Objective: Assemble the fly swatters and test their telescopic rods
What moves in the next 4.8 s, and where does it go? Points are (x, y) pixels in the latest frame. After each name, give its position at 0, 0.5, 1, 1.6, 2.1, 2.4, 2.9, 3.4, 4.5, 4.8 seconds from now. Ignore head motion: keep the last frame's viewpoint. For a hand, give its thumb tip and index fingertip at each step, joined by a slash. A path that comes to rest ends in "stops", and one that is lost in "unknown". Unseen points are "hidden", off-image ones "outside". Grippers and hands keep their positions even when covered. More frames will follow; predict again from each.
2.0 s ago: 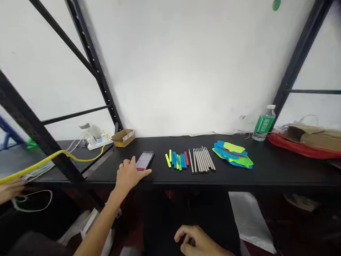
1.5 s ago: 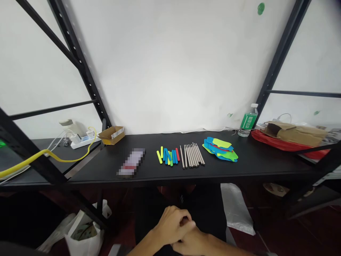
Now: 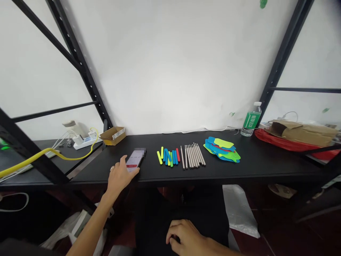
yellow swatter handle: (159, 158) (159, 158) (159, 158) (159, 158) (159, 157) (157, 156) (168, 185) (179, 200) (177, 132) (180, 132)
telescopic metal rod: (183, 157) (183, 157) (183, 157) (183, 157) (183, 157) (182, 157) (201, 160) (203, 175) (193, 122) (194, 126)
left hand: (137, 167)/(125, 156) (136, 160)/(125, 153) (134, 161)/(123, 154) (148, 159)/(143, 154) (159, 162)/(158, 154) (155, 161)/(154, 153) (174, 199)/(173, 197) (183, 204)/(184, 210) (180, 132)/(182, 132) (182, 131)/(183, 134)
right hand: (173, 242)/(166, 246) (173, 242)/(166, 246) (173, 243)/(166, 246) (178, 208)/(172, 210) (183, 158)/(185, 157) (183, 161)/(184, 158) (193, 159)/(195, 166) (195, 177)/(195, 183) (187, 124)/(187, 127) (185, 126)/(184, 127)

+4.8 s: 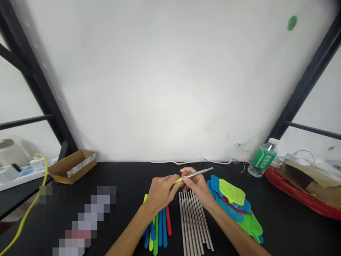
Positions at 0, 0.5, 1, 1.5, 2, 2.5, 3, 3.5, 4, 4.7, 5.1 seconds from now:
yellow swatter handle: (176, 181) (172, 183) (172, 188) (171, 194) (173, 205) hidden hidden hidden (158, 204) (157, 205) hidden
telescopic metal rod: (197, 174) (187, 176) (189, 180) (188, 185) (193, 200) (182, 202) (181, 202) (184, 204) (175, 194) (176, 198) (173, 193)
yellow swatter head: (232, 192) (232, 192) (232, 192) (232, 192) (232, 192) (232, 192) (232, 192) (232, 192) (229, 190) (234, 176) (200, 177)
left hand: (180, 183)/(180, 185) (176, 188)/(178, 181) (178, 187)/(179, 182) (176, 195)/(180, 186) (178, 209)/(180, 201) (173, 209)/(171, 202) (170, 209)/(170, 201) (173, 211)/(173, 202) (163, 206)/(165, 196) (165, 208)/(165, 196) (162, 205)/(163, 197)
right hand: (185, 178)/(182, 174) (183, 178)/(180, 182) (194, 176)/(187, 176) (190, 182)/(183, 186) (203, 203)/(194, 200) (189, 201)/(182, 198) (190, 203)/(190, 212) (191, 203)/(193, 217) (226, 195)/(231, 178) (231, 180)/(234, 176) (200, 182)/(200, 172)

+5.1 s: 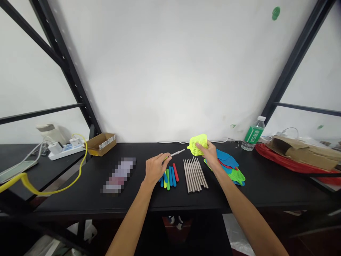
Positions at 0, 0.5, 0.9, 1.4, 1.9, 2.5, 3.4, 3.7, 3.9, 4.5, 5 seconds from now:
yellow swatter handle: hidden hidden hidden hidden hidden (166, 154) (163, 157) (160, 153) (158, 151) (157, 151) (156, 153)
telescopic metal rod: (177, 152) (178, 154) (179, 155) (178, 156) (177, 155) (181, 150) (176, 153) (171, 148) (168, 145) (168, 147) (169, 149)
yellow swatter head: (198, 144) (197, 146) (197, 147) (195, 148) (194, 148) (199, 145) (194, 148) (187, 142) (182, 137) (182, 144) (182, 145)
left hand: (170, 158)/(170, 155) (170, 159)/(171, 156) (170, 160)/(172, 156) (171, 160)/(172, 157) (170, 160)/(171, 156) (165, 156)/(165, 154) (160, 153)/(161, 158) unknown
right hand: (197, 143)/(198, 140) (196, 147)/(197, 142) (196, 148)/(197, 143) (194, 149)/(195, 144) (193, 150)/(194, 145) (200, 145)/(200, 141) (198, 147)/(198, 142) (198, 148)/(198, 142) (198, 148)/(198, 143) (196, 150)/(194, 148) (194, 155)/(191, 155)

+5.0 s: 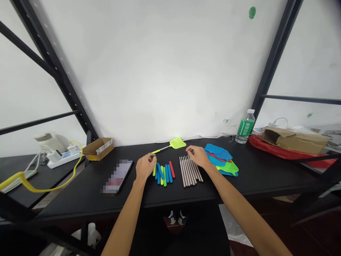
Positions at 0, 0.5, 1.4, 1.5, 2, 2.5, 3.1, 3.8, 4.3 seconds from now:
yellow swatter handle: (155, 170) (156, 165) (157, 160) (156, 158) (157, 158) (157, 160) (156, 160) (156, 161) (159, 160)
telescopic metal rod: (182, 172) (182, 172) (182, 174) (182, 170) (179, 155) (175, 152) stops
left hand: (154, 157)/(155, 156) (159, 162)/(160, 159) (157, 160)/(158, 159) (156, 158)/(158, 157) (158, 158)/(162, 153) (163, 158)/(164, 155) (162, 158)/(163, 156) (162, 158)/(163, 157) (164, 160)/(165, 157)
right hand: (190, 152)/(187, 152) (189, 153)/(187, 152) (181, 157)/(182, 156) (182, 154)/(184, 154) (190, 143)/(189, 147) (189, 144)/(186, 148) (189, 145)/(187, 144) (188, 147)/(188, 148) (185, 149)/(186, 152)

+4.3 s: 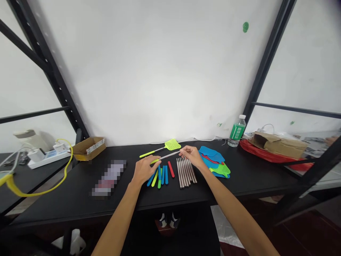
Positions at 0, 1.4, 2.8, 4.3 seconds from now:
yellow swatter head: hidden (199, 162) (207, 166) (188, 145)
right hand: (181, 150)/(181, 153) (208, 164)/(207, 167) (215, 171)/(209, 168) (193, 141)/(195, 137)

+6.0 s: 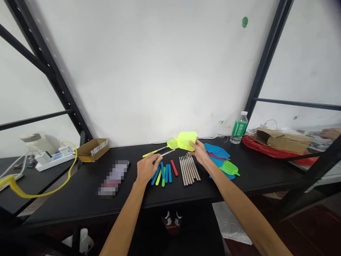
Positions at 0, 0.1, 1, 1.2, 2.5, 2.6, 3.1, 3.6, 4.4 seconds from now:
yellow swatter head: (187, 141) (187, 141) (185, 144) (184, 144) (182, 144) (182, 144) (181, 145) (189, 141) (190, 141)
left hand: (161, 157)/(161, 156) (160, 157)/(160, 155) (160, 157)/(160, 155) (160, 157)/(160, 155) (159, 157)/(158, 157) (159, 157)/(158, 157) (159, 158)/(158, 158) (156, 155)/(153, 153) (146, 153)/(147, 164)

